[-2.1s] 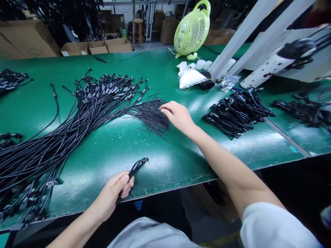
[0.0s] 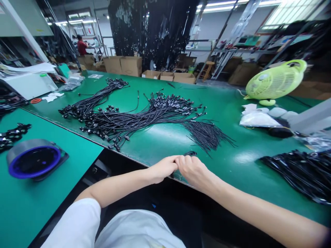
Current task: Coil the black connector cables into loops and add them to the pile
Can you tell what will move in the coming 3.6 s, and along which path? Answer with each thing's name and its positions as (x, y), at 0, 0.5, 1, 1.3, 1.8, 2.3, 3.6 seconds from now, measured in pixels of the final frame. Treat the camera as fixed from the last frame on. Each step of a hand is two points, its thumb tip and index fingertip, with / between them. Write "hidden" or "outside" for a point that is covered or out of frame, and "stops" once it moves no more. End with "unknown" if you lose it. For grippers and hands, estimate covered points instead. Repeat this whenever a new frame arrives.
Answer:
black connector cable: (187, 156) (179, 152) (175, 159) (179, 164) (187, 155) (192, 159) (191, 176)
thin black twist tie: (180, 151) (181, 153) (181, 158) (181, 161) hidden hidden hidden
left hand: (178, 169)/(185, 167) (179, 162)/(185, 165) (179, 159)/(181, 169) (182, 162)/(181, 162) (190, 163)/(191, 160) (192, 164)/(192, 171) (199, 165)/(194, 171)
right hand: (185, 162)/(183, 166) (183, 153)/(183, 160) (182, 160)/(179, 165) (185, 161)/(181, 165) (191, 161)/(191, 157) (202, 156)/(198, 154) (200, 161)/(192, 160)

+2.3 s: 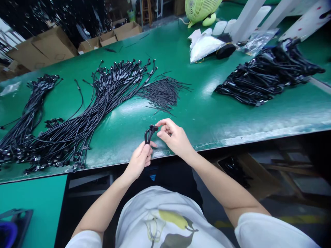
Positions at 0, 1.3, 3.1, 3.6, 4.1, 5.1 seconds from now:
black connector cable: (148, 138) (151, 160) (190, 145) hidden hidden hidden
right hand: (152, 132)/(154, 128) (153, 138)/(146, 142) (162, 143)/(165, 143) unknown

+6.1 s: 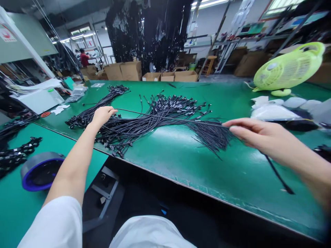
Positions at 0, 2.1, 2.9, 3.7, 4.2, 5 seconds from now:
black connector cable: (178, 119) (166, 136) (187, 161) (189, 181) (178, 180) (190, 178)
left hand: (118, 111)/(115, 115) (142, 131)/(147, 130) (185, 160)/(187, 178) (192, 189)/(181, 200) (188, 182)/(178, 191) (191, 179)/(186, 184)

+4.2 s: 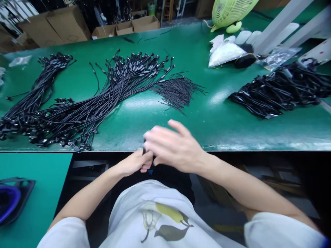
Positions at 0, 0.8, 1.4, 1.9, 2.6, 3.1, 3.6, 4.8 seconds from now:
black connector cable: (147, 152) (159, 144) (153, 121) (151, 119) (158, 130) (162, 137) (139, 134) (162, 127)
left hand: (155, 151)/(149, 161) (159, 144)/(156, 150) (153, 124)/(153, 133) (152, 123)/(153, 126) (149, 139)/(153, 143) (150, 147)/(153, 149) (128, 130)/(143, 137) (167, 146)/(165, 127)
right hand: (156, 150)/(153, 142) (162, 148)/(164, 149) (194, 78)/(191, 81) (190, 90)/(186, 92) (151, 143)/(147, 141) (155, 144)/(157, 149) (146, 131)/(147, 138) (164, 135)/(159, 138)

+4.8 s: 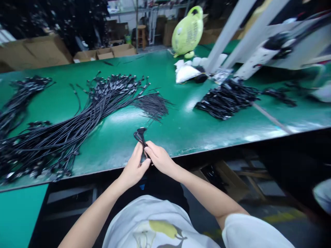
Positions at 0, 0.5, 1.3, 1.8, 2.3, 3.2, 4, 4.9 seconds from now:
black connector cable: (142, 141) (242, 90) hidden hidden hidden hidden hidden hidden
black connector cable: hidden hidden hidden (92, 89) (92, 112) (97, 138) (118, 151) (129, 159)
left hand: (149, 158)/(145, 140) (135, 157)/(140, 153) (69, 142)/(74, 141) (54, 144)/(61, 142) (52, 137)/(62, 142) (71, 156)/(79, 139) (114, 150)/(120, 149) (129, 162)/(133, 169)
right hand: (145, 148)/(141, 151) (238, 86)/(242, 87) (128, 128)/(124, 128) (49, 62)/(49, 64) (167, 101)/(161, 104) (159, 144)/(155, 143) (138, 170)/(144, 171) (136, 151)/(133, 161)

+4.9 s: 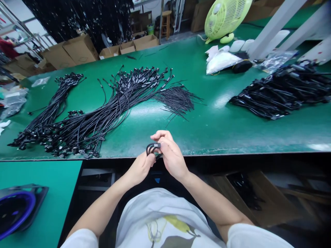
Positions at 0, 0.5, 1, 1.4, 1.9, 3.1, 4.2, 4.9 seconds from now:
black connector cable: (153, 149) (159, 157) (164, 163) (161, 156) (152, 132) (153, 163) (151, 151) (149, 137)
left hand: (153, 152)/(155, 160) (158, 155)/(154, 165) (162, 165)/(164, 169) (163, 151)/(166, 164) (153, 133)/(152, 141) (157, 163)/(158, 163) (148, 157)/(142, 143) (153, 138)/(155, 134)
right hand: (162, 142)/(157, 152) (158, 161)/(151, 151) (164, 169)/(166, 165) (164, 156)/(167, 156) (182, 104)/(180, 106) (159, 165)/(161, 166) (157, 143)/(159, 149) (155, 150)/(154, 135)

